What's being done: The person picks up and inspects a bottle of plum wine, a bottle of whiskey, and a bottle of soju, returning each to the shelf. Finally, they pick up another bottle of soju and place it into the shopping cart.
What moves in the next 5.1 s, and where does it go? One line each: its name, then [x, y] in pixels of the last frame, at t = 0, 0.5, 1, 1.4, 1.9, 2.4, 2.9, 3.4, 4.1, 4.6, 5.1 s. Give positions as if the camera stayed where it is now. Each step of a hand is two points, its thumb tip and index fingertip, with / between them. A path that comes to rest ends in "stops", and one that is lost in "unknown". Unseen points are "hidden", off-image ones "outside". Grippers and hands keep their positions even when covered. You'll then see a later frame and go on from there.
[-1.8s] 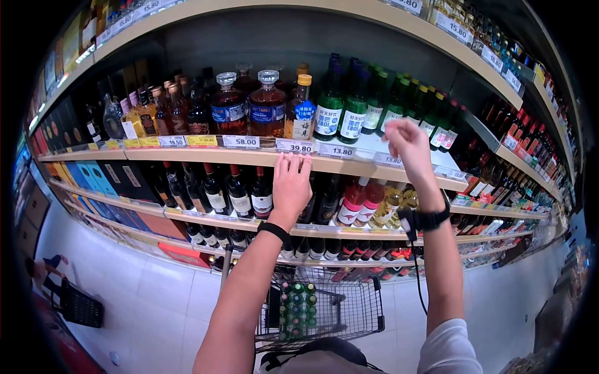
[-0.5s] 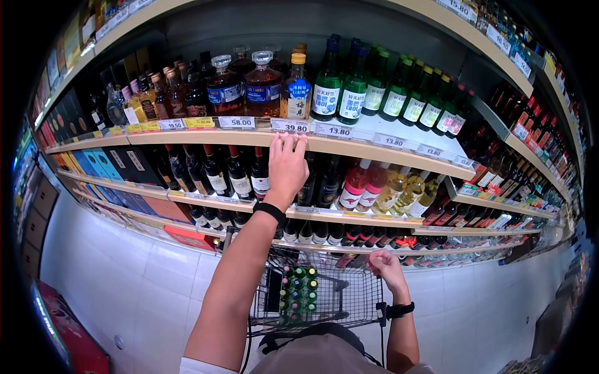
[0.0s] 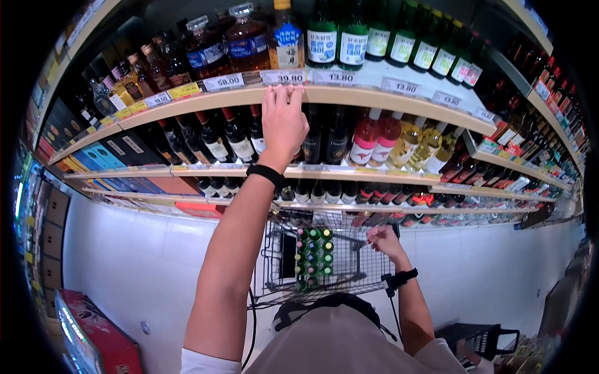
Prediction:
green soju bottle with green cap: [327, 270] [327, 270] [326, 270] [329, 270] [356, 265] [357, 245] [370, 214] [377, 178] [387, 206] [380, 199] [367, 185]
left hand: [295, 111]/[300, 86] [297, 145]/[307, 117] [268, 274]/[268, 269] [276, 284]/[276, 279] [307, 273]/[308, 270] [352, 261]/[342, 237] [364, 248]/[356, 223] [379, 234]/[343, 197] [327, 234]/[373, 223] [336, 243]/[372, 231] [364, 235]/[321, 196]
right hand: [369, 236]/[368, 237] [345, 265]/[342, 263] [324, 272]/[326, 266] [328, 271]/[328, 269] [354, 263]/[354, 261] [382, 235]/[380, 234] [381, 180]/[373, 168] [417, 103]/[393, 102] [426, 137]/[398, 119] [408, 146]/[389, 128] [403, 123]/[387, 127]

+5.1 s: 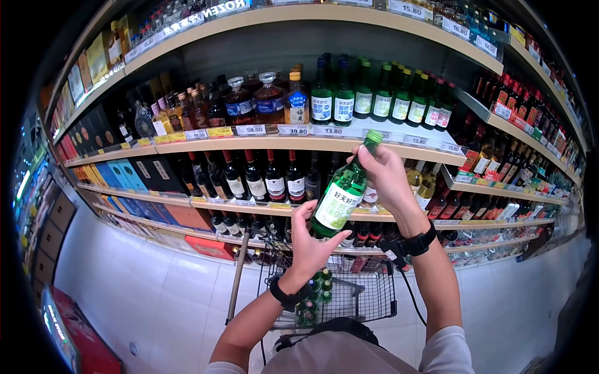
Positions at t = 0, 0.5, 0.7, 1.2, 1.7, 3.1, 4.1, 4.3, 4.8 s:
green soju bottle with green cap: [343, 191] [344, 195] [352, 189] [397, 149] [387, 94] [367, 102] [366, 110] stops
left hand: [345, 231]/[315, 202] [345, 233]/[327, 207] [351, 228]/[333, 204] [333, 154]/[329, 143] [323, 154]/[322, 138] [318, 156]/[324, 140] [323, 179]/[332, 164] [301, 236]/[305, 227] [258, 288]/[258, 282]
right hand: [358, 149]/[352, 154] [353, 163]/[351, 164] [361, 155]/[360, 156] [406, 122]/[406, 118] [388, 69]/[391, 67] [372, 88]/[380, 81] [366, 297]/[366, 297] [365, 306]/[363, 305] [336, 303]/[335, 299]

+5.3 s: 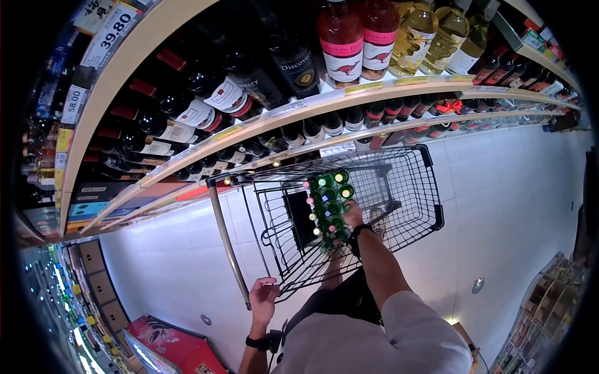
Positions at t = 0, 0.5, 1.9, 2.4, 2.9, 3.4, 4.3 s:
green soju bottle with green cap: [347, 207] [369, 216] outside outside outside hidden [498, 341]
left hand: [276, 288]/[274, 281] [294, 275]/[292, 272] outside/[379, 296] [262, 346]/[422, 337] [378, 365]/[262, 319] [390, 342]/outside [401, 309]/[309, 298]
right hand: [342, 213]/[346, 203] [365, 221]/[366, 212] unknown

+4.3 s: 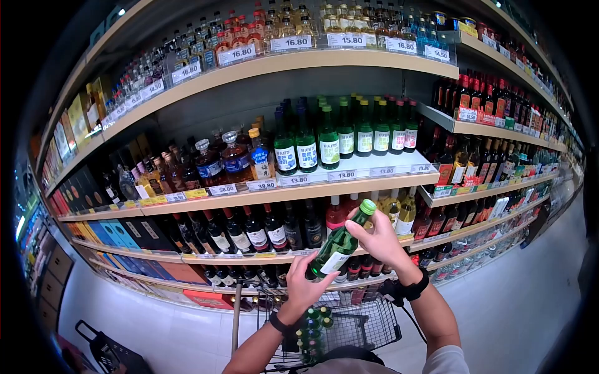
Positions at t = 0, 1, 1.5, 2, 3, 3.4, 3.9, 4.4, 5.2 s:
green soju bottle with green cap: [339, 244] [389, 149] [371, 141] [366, 143] [350, 142] stops
left hand: [335, 273]/[316, 252] [297, 201]/[297, 188] stops
right hand: [348, 224]/[350, 216] [406, 123]/[404, 116] [372, 115]/[372, 114] [360, 120]/[369, 116] [342, 118]/[357, 111] [342, 118]/[354, 114] [340, 119]/[354, 116] [340, 122]/[353, 118] [375, 322]/[375, 325]

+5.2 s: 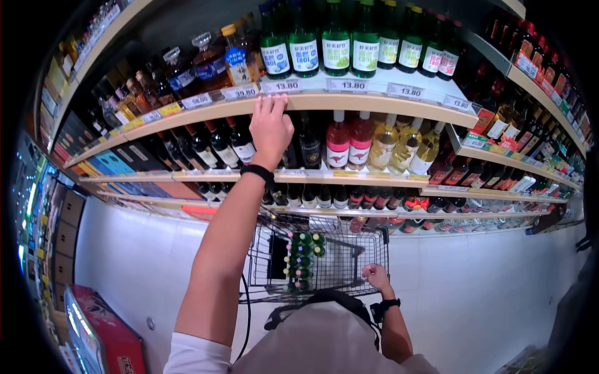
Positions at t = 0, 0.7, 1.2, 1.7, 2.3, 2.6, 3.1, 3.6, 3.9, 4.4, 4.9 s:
green soju bottle with yellow cap: [318, 251] [318, 251] [318, 251] [318, 251] [325, 255] [334, 264] [343, 245] [326, 205] [311, 191] [296, 178] [296, 183]
left hand: [280, 114]/[285, 97] [262, 277]/[264, 275] [257, 284]/[259, 275] [255, 292]/[257, 289] [257, 296]/[259, 292] [264, 292]/[266, 288] [286, 269]/[287, 268] [303, 243]/[298, 215] [307, 240]/[296, 207] [296, 234]/[276, 206] [287, 241]/[280, 216]
right hand: [365, 269]/[364, 272] [369, 285]/[366, 289] [332, 274]/[330, 275] [316, 261]/[324, 253] [318, 256]/[325, 253] [331, 263]/[332, 260] [344, 237]/[344, 234] [333, 169]/[335, 169] [315, 128]/[315, 140] [315, 121]/[307, 132] [310, 129]/[300, 130]

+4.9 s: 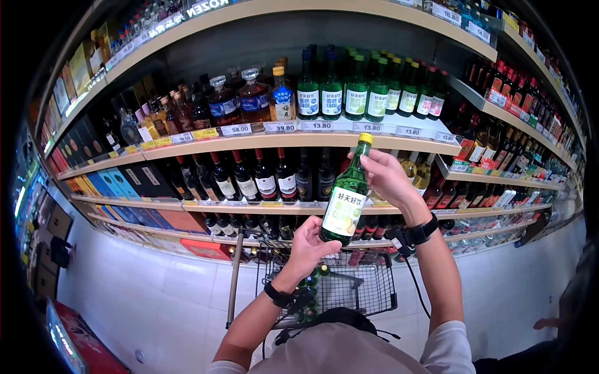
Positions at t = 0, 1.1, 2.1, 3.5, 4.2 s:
green soju bottle with yellow cap: [347, 196] [342, 184] [323, 173] [425, 143] [411, 100]
left hand: [340, 243]/[330, 225] [302, 212]/[344, 212] [325, 221]/[297, 207] [313, 151]/[315, 138] [314, 147]/[314, 138]
right hand: [361, 156]/[350, 157] [334, 137]/[347, 139] [345, 130]/[334, 126] [437, 110]/[435, 107] [411, 72]/[415, 70]

